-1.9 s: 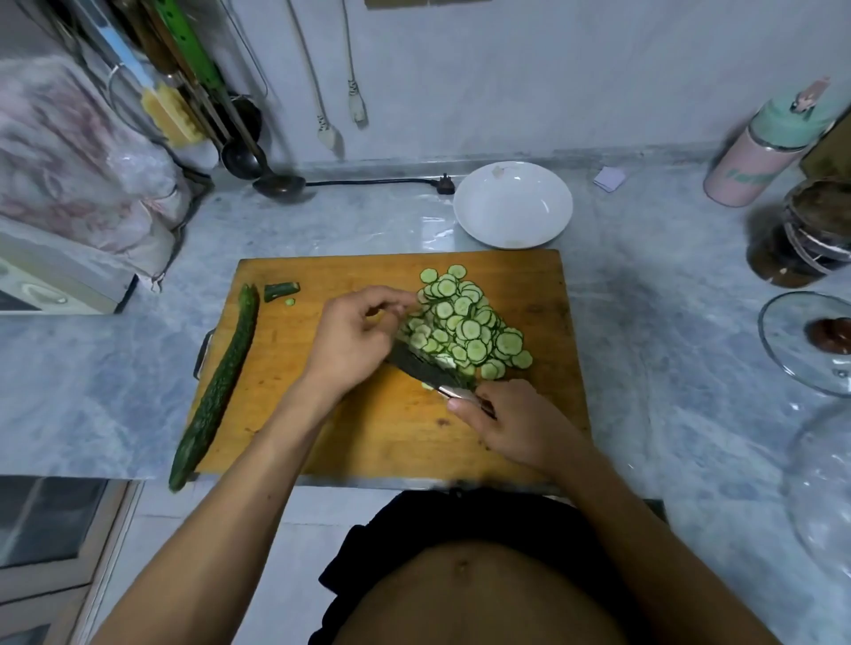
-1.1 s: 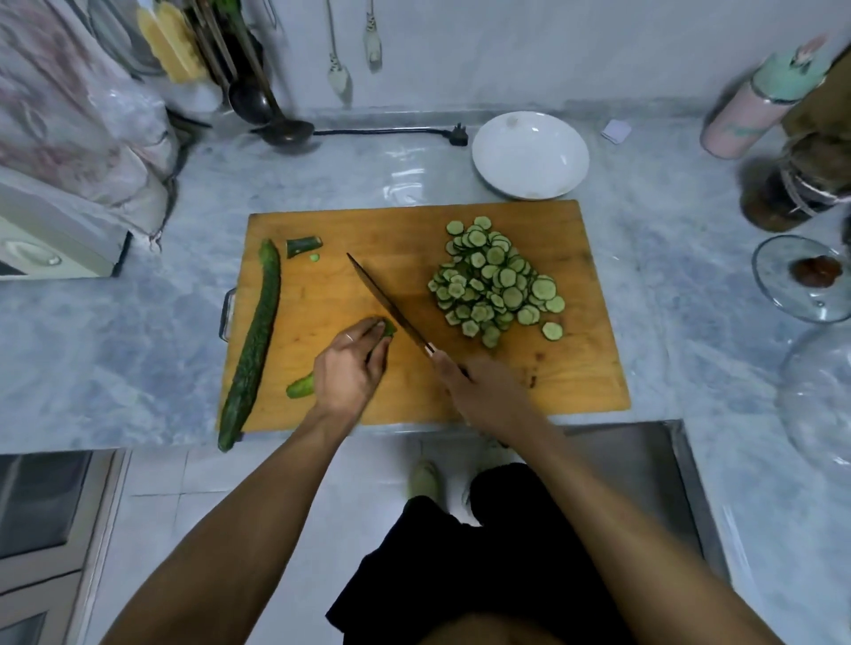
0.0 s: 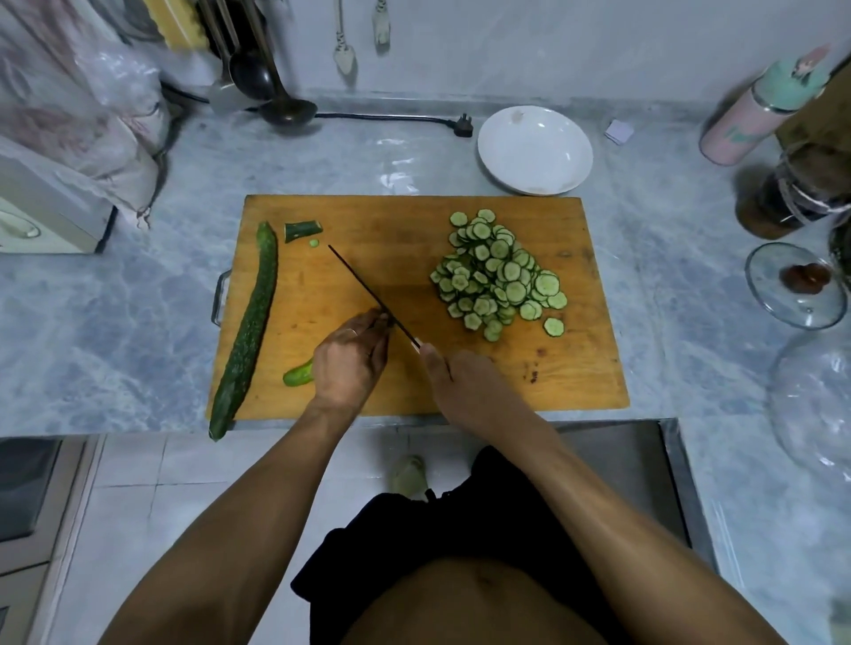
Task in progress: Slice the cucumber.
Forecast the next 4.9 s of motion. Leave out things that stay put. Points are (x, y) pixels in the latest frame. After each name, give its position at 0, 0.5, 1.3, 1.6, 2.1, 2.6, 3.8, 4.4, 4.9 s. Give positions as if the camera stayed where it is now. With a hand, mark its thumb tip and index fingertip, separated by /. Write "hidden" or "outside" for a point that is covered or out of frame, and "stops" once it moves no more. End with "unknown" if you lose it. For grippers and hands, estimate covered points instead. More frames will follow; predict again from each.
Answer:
kitchen cleaver: (386, 309) (383, 310) (374, 309) (374, 305) (375, 316) (377, 307) (371, 316) (365, 303) (372, 306)
right hand: (423, 342)/(445, 396) (424, 349)/(441, 401) (417, 348)/(435, 401) (414, 344)/(430, 395) (418, 357)/(441, 408) (417, 346)/(439, 399) (414, 358)/(435, 413) (400, 343)/(420, 395) (410, 343)/(431, 395)

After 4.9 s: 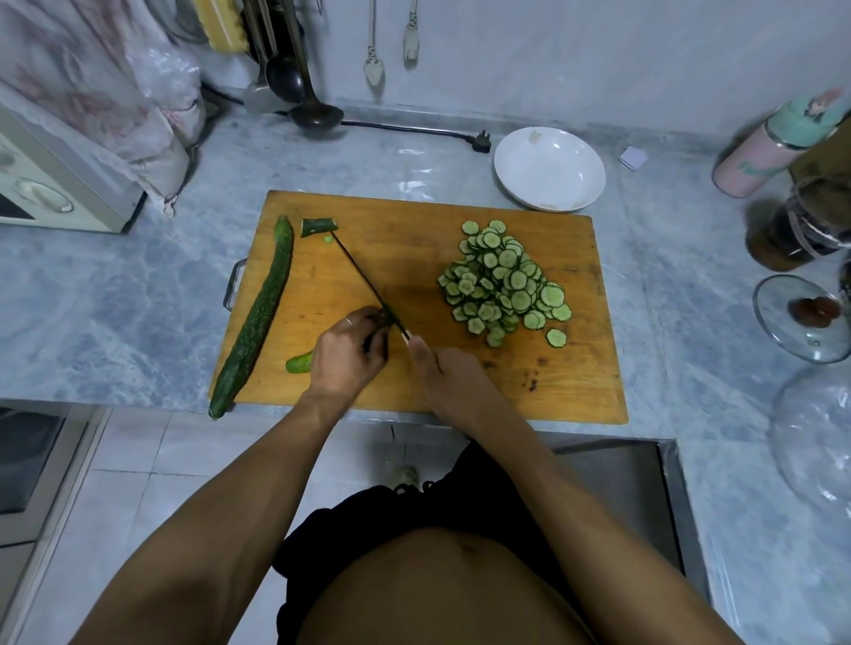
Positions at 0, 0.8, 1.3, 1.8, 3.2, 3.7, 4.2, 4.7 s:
kitchen cleaver: (378, 297) (373, 296) (401, 290) (378, 302) (386, 301) (383, 308) (374, 301) (385, 298)
right hand: (411, 336)/(428, 389) (403, 335)/(416, 386) (431, 326)/(440, 382) (416, 342)/(434, 395) (424, 341)/(438, 393) (421, 348)/(437, 406) (402, 340)/(409, 391) (420, 337)/(437, 394)

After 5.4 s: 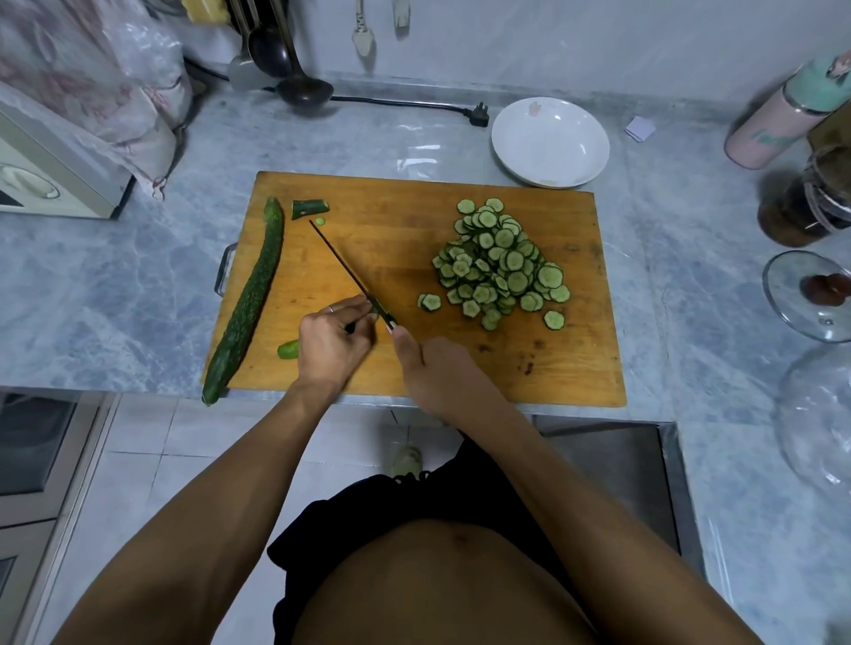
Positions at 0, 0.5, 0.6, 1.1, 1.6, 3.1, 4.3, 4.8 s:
right hand: (400, 323)/(400, 371) (397, 316)/(407, 370) (406, 310)/(418, 368) (406, 329)/(425, 388) (395, 325)/(408, 380) (392, 322)/(409, 379) (389, 330)/(405, 390) (386, 331)/(404, 387)

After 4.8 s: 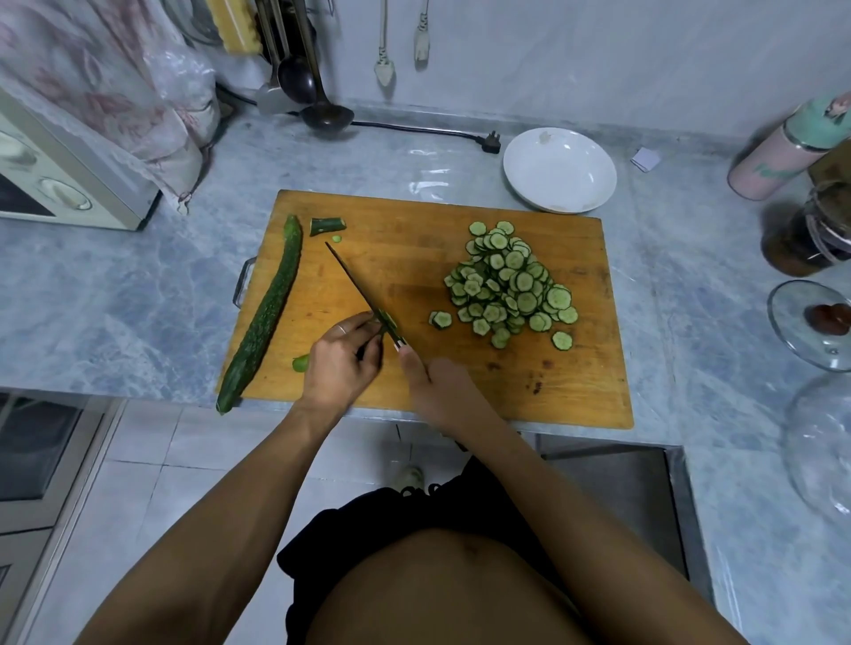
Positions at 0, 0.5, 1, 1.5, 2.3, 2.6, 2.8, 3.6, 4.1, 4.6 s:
right hand: (401, 346)/(416, 401) (407, 344)/(426, 405) (406, 337)/(424, 396) (397, 337)/(407, 390) (400, 349)/(420, 406) (397, 336)/(416, 391) (394, 342)/(407, 392) (413, 357)/(436, 416) (391, 346)/(405, 401) (397, 348)/(411, 404)

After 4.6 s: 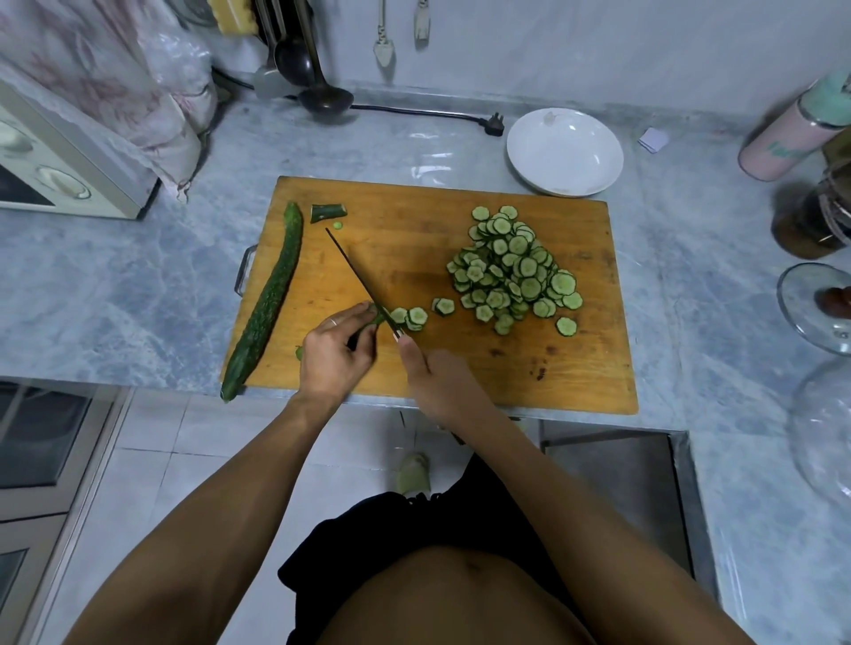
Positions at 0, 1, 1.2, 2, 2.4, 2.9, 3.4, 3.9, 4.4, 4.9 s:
right hand: (399, 335)/(414, 391) (395, 330)/(403, 390) (391, 334)/(403, 390) (401, 350)/(415, 409) (395, 335)/(411, 396) (399, 334)/(411, 391) (407, 351)/(416, 396) (402, 346)/(407, 395) (402, 329)/(417, 392) (403, 351)/(420, 409)

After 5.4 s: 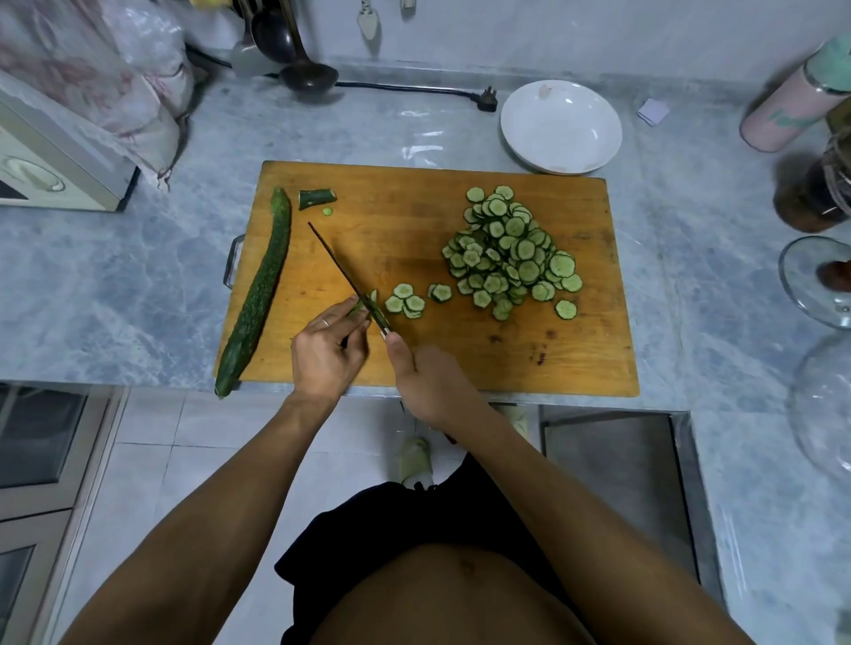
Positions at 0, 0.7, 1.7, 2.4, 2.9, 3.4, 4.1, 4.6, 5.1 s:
kitchen cleaver: (355, 287) (357, 292) (350, 285) (353, 291) (345, 294) (339, 287) (334, 293) (360, 297) (428, 264)
left hand: (359, 323)/(366, 313) (359, 325)/(363, 313) (356, 325)/(361, 311) (357, 323)/(360, 314) (352, 323)/(360, 319) (345, 322)/(352, 310) (337, 331)/(351, 324) (338, 328)/(341, 312) (356, 314)/(362, 296)
right hand: (390, 328)/(406, 391) (397, 338)/(418, 399) (384, 327)/(399, 388) (394, 336)/(411, 401) (383, 347)/(399, 405) (375, 333)/(393, 397) (359, 340)/(372, 405) (394, 324)/(403, 393) (459, 291)/(458, 356)

